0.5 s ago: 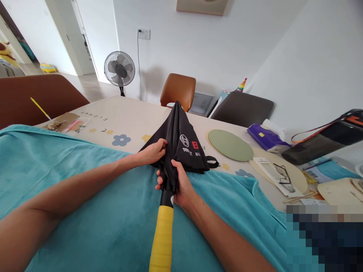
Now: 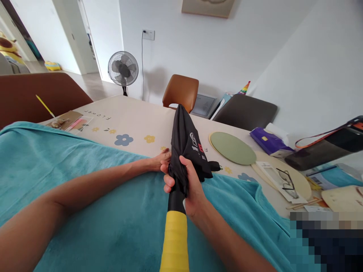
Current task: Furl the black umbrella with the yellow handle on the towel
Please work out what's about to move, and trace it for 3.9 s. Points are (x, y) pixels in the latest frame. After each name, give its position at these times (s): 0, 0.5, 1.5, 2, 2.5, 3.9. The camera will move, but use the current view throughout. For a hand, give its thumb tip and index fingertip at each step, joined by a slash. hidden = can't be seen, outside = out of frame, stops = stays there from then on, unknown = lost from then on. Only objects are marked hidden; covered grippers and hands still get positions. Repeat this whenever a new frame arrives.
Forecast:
right hand: (179, 156)/(168, 162) (174, 160)/(170, 165) (168, 164)/(165, 170) stops

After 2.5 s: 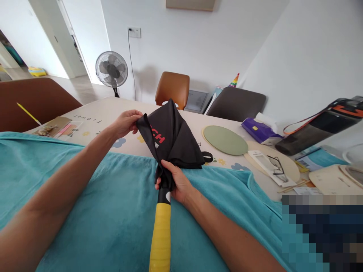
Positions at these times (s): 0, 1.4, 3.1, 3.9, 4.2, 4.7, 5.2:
left hand: (143, 120)/(142, 119) (161, 179)/(153, 173) (165, 162)/(170, 159) (190, 153)/(197, 157) (193, 150)/(194, 154) (142, 119)/(148, 120) (134, 132)/(135, 135)

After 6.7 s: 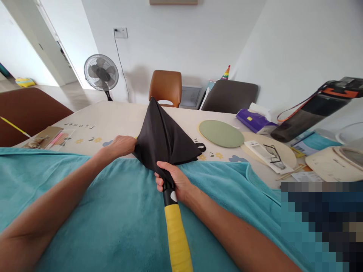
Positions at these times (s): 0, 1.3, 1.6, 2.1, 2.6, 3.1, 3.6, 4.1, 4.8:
left hand: (132, 144)/(132, 148) (160, 171)/(154, 174) (152, 152)/(153, 157) (172, 141)/(178, 138) (191, 141)/(195, 145) (131, 139)/(136, 137) (123, 131)/(128, 129) (122, 135)/(126, 137) (136, 144)/(128, 145)
right hand: (157, 162)/(159, 170) (155, 164)/(152, 170) (157, 163)/(157, 170) stops

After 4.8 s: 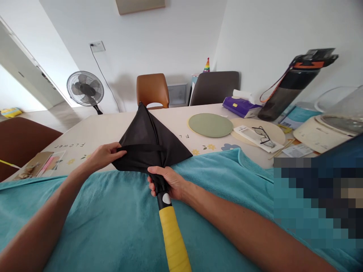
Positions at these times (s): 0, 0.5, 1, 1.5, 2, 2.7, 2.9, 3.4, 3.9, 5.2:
left hand: (127, 153)/(119, 156) (114, 142)/(114, 146) (112, 148)/(108, 141) (145, 154)/(146, 143) unknown

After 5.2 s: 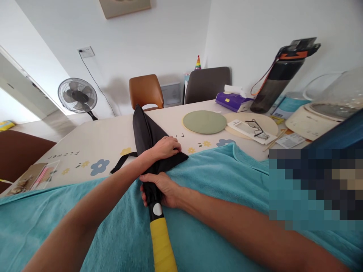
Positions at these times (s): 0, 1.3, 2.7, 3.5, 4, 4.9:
left hand: (178, 149)/(180, 152) (126, 161)/(133, 163) (132, 159)/(138, 148) (146, 136)/(140, 144) (148, 132)/(145, 134) (142, 132)/(148, 135)
right hand: (140, 178)/(142, 183) (140, 180)/(143, 184) (141, 175)/(143, 181) (142, 175)/(144, 180) (142, 175)/(144, 180) (137, 189)/(139, 196)

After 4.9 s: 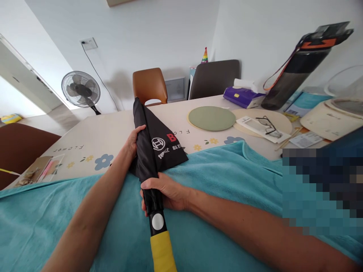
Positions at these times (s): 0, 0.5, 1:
right hand: (142, 186)/(144, 193) (143, 186)/(145, 192) (147, 170)/(141, 187)

